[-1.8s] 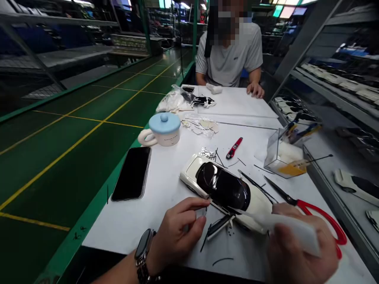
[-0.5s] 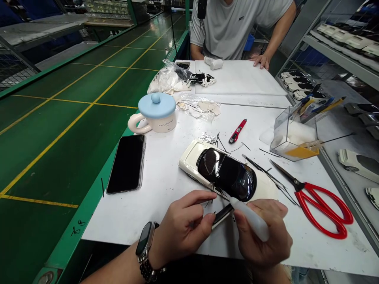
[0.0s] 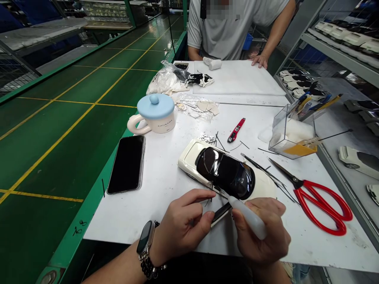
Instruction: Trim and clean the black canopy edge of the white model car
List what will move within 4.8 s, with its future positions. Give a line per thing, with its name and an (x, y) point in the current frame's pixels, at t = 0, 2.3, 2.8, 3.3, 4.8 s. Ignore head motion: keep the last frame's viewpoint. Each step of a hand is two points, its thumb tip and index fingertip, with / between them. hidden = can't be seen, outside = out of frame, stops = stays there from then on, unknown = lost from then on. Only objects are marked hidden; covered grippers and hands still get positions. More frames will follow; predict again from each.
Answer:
white glue bottle: (249, 217) hidden hidden (252, 137) (252, 137)
black metal tweezers: (255, 163) hidden hidden (293, 213) (268, 216)

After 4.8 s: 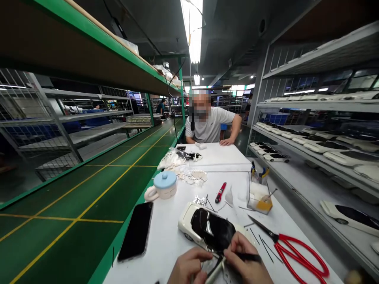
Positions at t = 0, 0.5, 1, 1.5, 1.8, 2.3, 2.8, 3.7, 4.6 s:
black metal tweezers: (243, 256) (244, 260) (238, 256) (240, 254) (243, 253) (238, 255) (240, 254) (222, 240) (227, 247)
right hand: (223, 248)/(233, 253) (228, 253)/(236, 258) (227, 252)/(233, 255) (226, 251)/(232, 253) (228, 251)/(235, 255) (225, 250)/(232, 254) (225, 248)/(233, 252) (219, 238)/(223, 241) (222, 243)/(226, 251)

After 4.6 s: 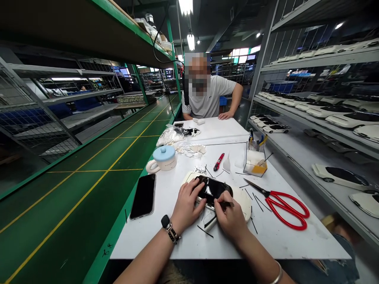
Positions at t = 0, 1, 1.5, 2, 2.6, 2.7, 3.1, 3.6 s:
black metal tweezers: (222, 204) (270, 192) (275, 159) (269, 226) (230, 208) (230, 208) (233, 211) (320, 178)
long thin black stick: (267, 159) (267, 159) (264, 161) (230, 234) (212, 196) (212, 196) (214, 197) (260, 171)
left hand: (203, 199)/(205, 184) (195, 195)/(198, 181) (189, 194)/(192, 184) (181, 194)/(185, 185) (181, 195)/(185, 186) (181, 195)/(185, 186) (208, 226)/(200, 187) (203, 207)/(209, 175)
right hand: (217, 201)/(221, 207) (263, 186)/(265, 190) (266, 156)/(266, 152) (248, 235)/(251, 228) (221, 200)/(221, 195) (221, 200)/(221, 195) (226, 202)/(226, 196) (288, 168)/(294, 163)

